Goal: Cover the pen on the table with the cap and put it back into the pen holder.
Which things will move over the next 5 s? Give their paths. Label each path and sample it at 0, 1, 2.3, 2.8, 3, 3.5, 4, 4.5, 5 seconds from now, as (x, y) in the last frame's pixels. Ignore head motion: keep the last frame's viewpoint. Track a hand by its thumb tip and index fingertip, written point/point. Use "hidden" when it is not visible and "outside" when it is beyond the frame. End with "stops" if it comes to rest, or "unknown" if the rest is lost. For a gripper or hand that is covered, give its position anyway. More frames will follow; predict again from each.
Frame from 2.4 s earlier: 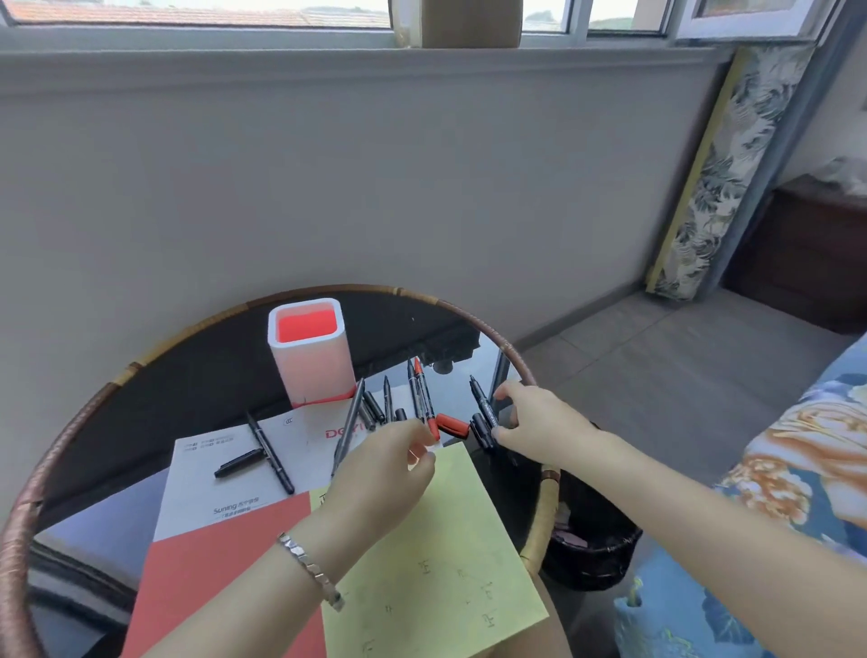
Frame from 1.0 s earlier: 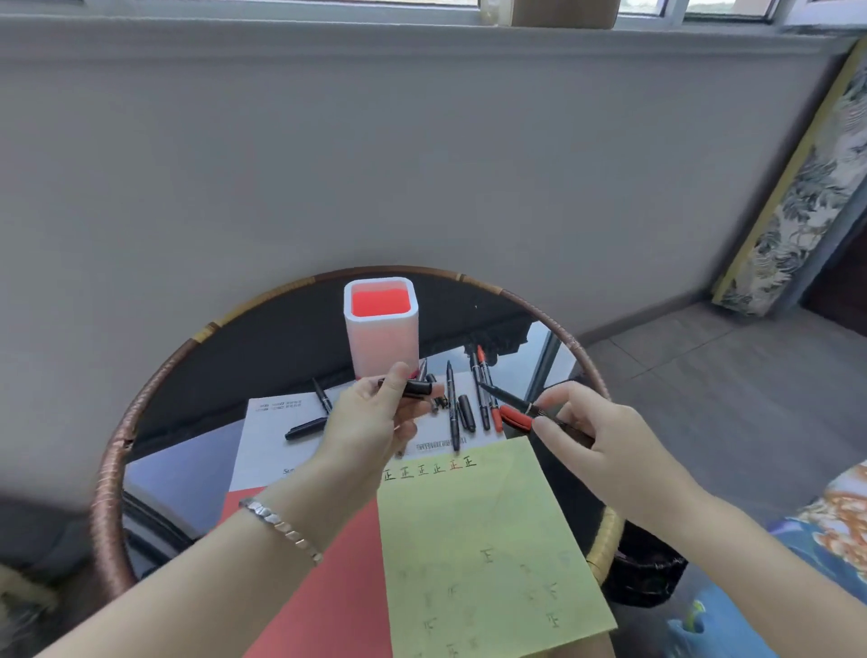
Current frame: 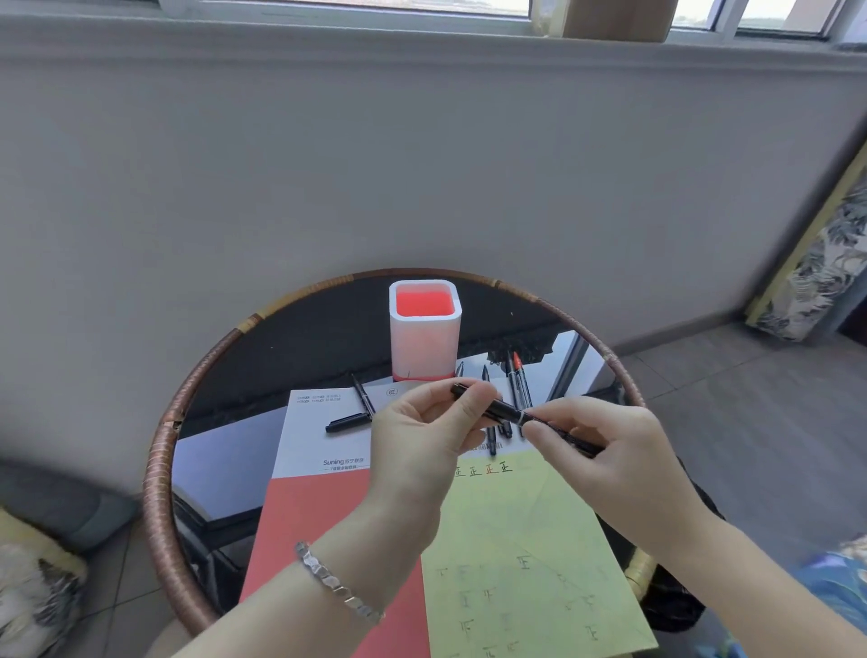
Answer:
black marker pen: (545, 425) (423, 289) (414, 307) stops
black pen cap: (490, 404) (424, 279) (404, 289) stops
red-tipped marker pen: (527, 395) (527, 395) (519, 385) (487, 420) (482, 426) (489, 422) (508, 429) (407, 284) (413, 304)
red pen cap: hidden (553, 425) (634, 398) (563, 364) (552, 371) (522, 393) (530, 402) (369, 246) (409, 288)
black marker pen: (509, 390) (509, 390) (509, 390) (509, 390) (509, 390) (509, 390) (509, 390) (509, 390) (537, 368)
left hand: (496, 387)/(494, 389) (437, 282)/(434, 260) (494, 408)/(508, 421) (472, 429)/(486, 426) (466, 435)/(481, 436) (476, 430)/(487, 435) (509, 434)/(525, 458) (399, 268)/(399, 257) (409, 300)/(404, 259)
right hand: (517, 430)/(515, 433) (550, 427)/(544, 412) (622, 394)/(619, 389) (565, 358)/(573, 341) (556, 364)/(559, 346) (535, 383)/(528, 368) (553, 389)/(534, 374) (512, 379)/(513, 367) (540, 389)/(544, 402)

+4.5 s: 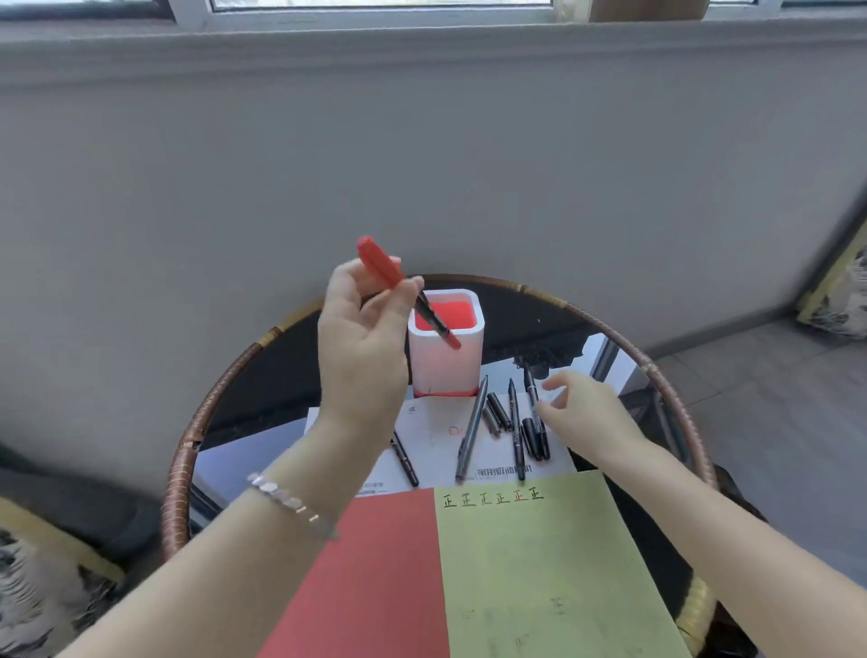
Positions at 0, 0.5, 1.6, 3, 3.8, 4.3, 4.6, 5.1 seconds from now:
red-tipped marker pen: (421, 304) (431, 319) (466, 311) stops
red pen cap: (381, 262) (427, 300) (471, 296) stops
black marker pen: (534, 404) (569, 384) (613, 449) (564, 465) (425, 280) (446, 311) (455, 325) (455, 325)
black pen cap: (532, 438) (532, 438) (502, 381) (510, 431) (397, 262) (442, 300) (462, 317) (462, 317)
black marker pen: (516, 429) (516, 429) (516, 429) (516, 429) (516, 429) (552, 413) (610, 435) (617, 441)
black pen cap: (499, 411) (499, 411) (499, 411) (499, 411) (499, 411) (499, 411) (504, 420) (492, 386)
left hand: (414, 285)/(413, 274) (428, 314)/(422, 270) (503, 373)/(518, 371) (514, 422)/(500, 408) (413, 258)/(404, 249) (475, 350)/(489, 321) (516, 416)/(512, 386) (472, 351)/(503, 380)
right hand: (541, 395)/(542, 381) (572, 406)/(578, 422) (621, 468)/(606, 467) (556, 484)/(545, 466) (532, 406)/(536, 385) (558, 433)/(554, 404) (620, 457)/(604, 435) (628, 462)/(608, 443)

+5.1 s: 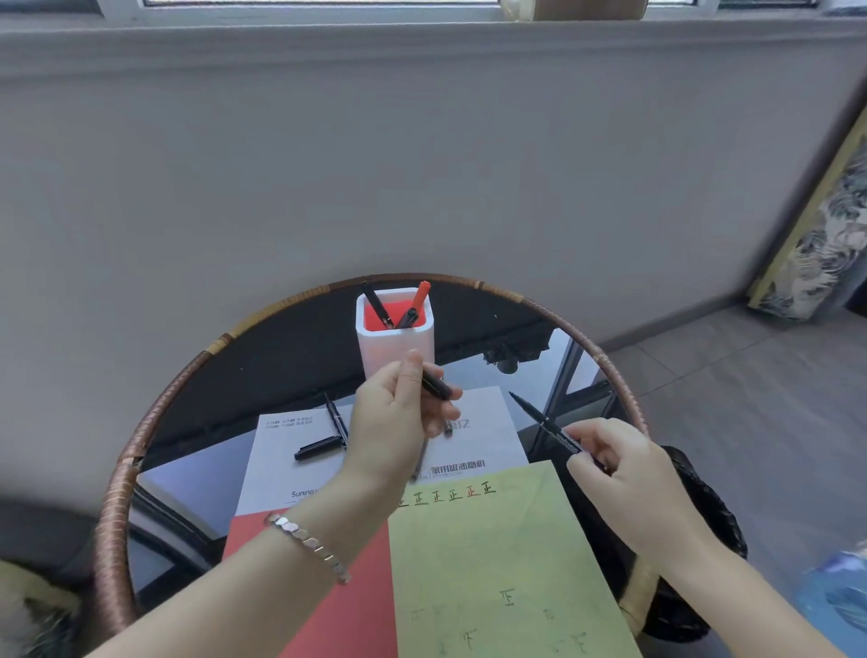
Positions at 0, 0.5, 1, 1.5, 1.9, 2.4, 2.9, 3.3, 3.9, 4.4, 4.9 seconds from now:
black marker pen: (555, 431) (511, 447) (512, 465) (513, 456) (501, 455) (368, 374) (385, 298) (382, 320) stops
black pen cap: (433, 384) (409, 424) (420, 427) (452, 437) (442, 439) (329, 365) (387, 287) (373, 302) stops
gray pen: (419, 459) (419, 459) (419, 459) (419, 459) (419, 459) (419, 459) (419, 459) (412, 396) (434, 398) (406, 459) (408, 468)
gray pen cap: (447, 427) (447, 427) (447, 427) (447, 427) (447, 427) (447, 427) (464, 417) (501, 424) (530, 432) (520, 405) (511, 416)
left hand: (413, 349)/(445, 378) (396, 409)/(403, 408) (403, 410)/(413, 411) (451, 423)/(447, 421) (443, 428)/(438, 426) (340, 362)/(329, 354) (389, 286)/(384, 271) (436, 406)/(428, 396) (425, 399)/(439, 395) (421, 453)/(434, 455) (419, 459)/(433, 462)
right hand: (571, 451)/(552, 434) (501, 462)/(499, 458) (504, 477)/(498, 473) (479, 464)/(479, 454) (463, 460)/(470, 457) (449, 415)/(453, 392) (458, 419)/(448, 404) (496, 432)/(480, 420) (521, 439)/(526, 425) (529, 399)/(513, 397) (518, 405)/(502, 406)

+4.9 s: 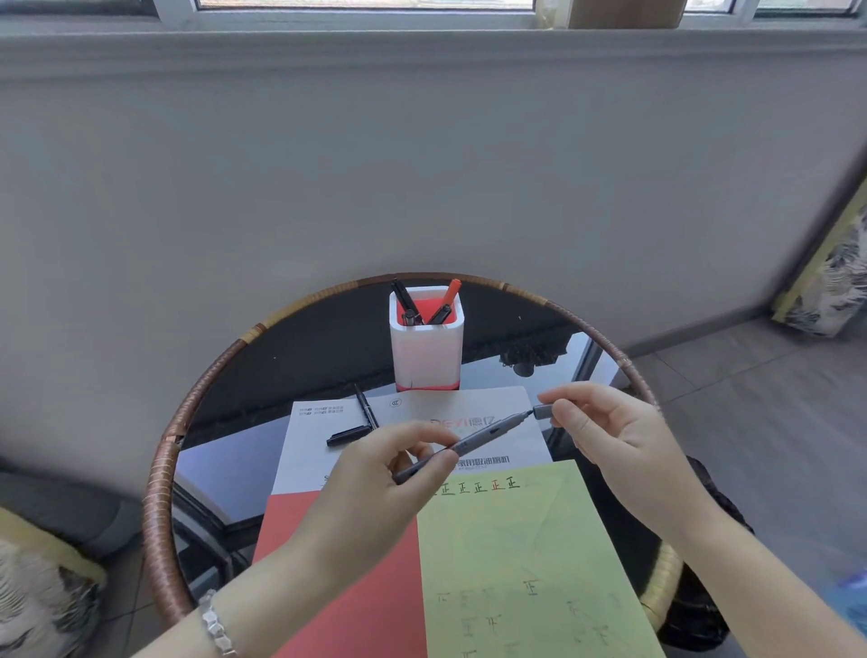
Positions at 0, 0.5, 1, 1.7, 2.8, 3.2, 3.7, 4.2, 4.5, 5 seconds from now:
gray pen: (462, 446) (473, 443) (409, 370) (445, 255) (420, 307) stops
gray pen cap: (543, 411) (528, 426) (481, 401) (405, 273) hidden hidden hidden hidden hidden hidden
black marker pen: (367, 410) (367, 410) (367, 410) (367, 410) (353, 382) (404, 399) (424, 426) (400, 423) (396, 386) (398, 287)
black pen cap: (349, 436) (349, 436) (349, 436) (349, 436) (276, 394) (329, 402) (367, 430) (367, 416) (365, 371) (388, 262)
left hand: (455, 447)/(469, 450) (479, 450)/(487, 439) (390, 342)/(398, 339) (332, 401)/(338, 384) (273, 391)/(283, 386) (320, 393)/(344, 391) (368, 415)/(383, 424) (402, 409)/(411, 408) (377, 346)/(376, 358) (399, 248)/(391, 232)
right hand: (550, 401)/(536, 400) (552, 414)/(511, 408) (493, 409)/(480, 399) (440, 239)/(419, 261) (385, 393)/(371, 378) (422, 414)/(425, 407) (428, 444)/(420, 424) (411, 440)/(425, 442) (417, 402)/(408, 399) (487, 367)/(477, 344)

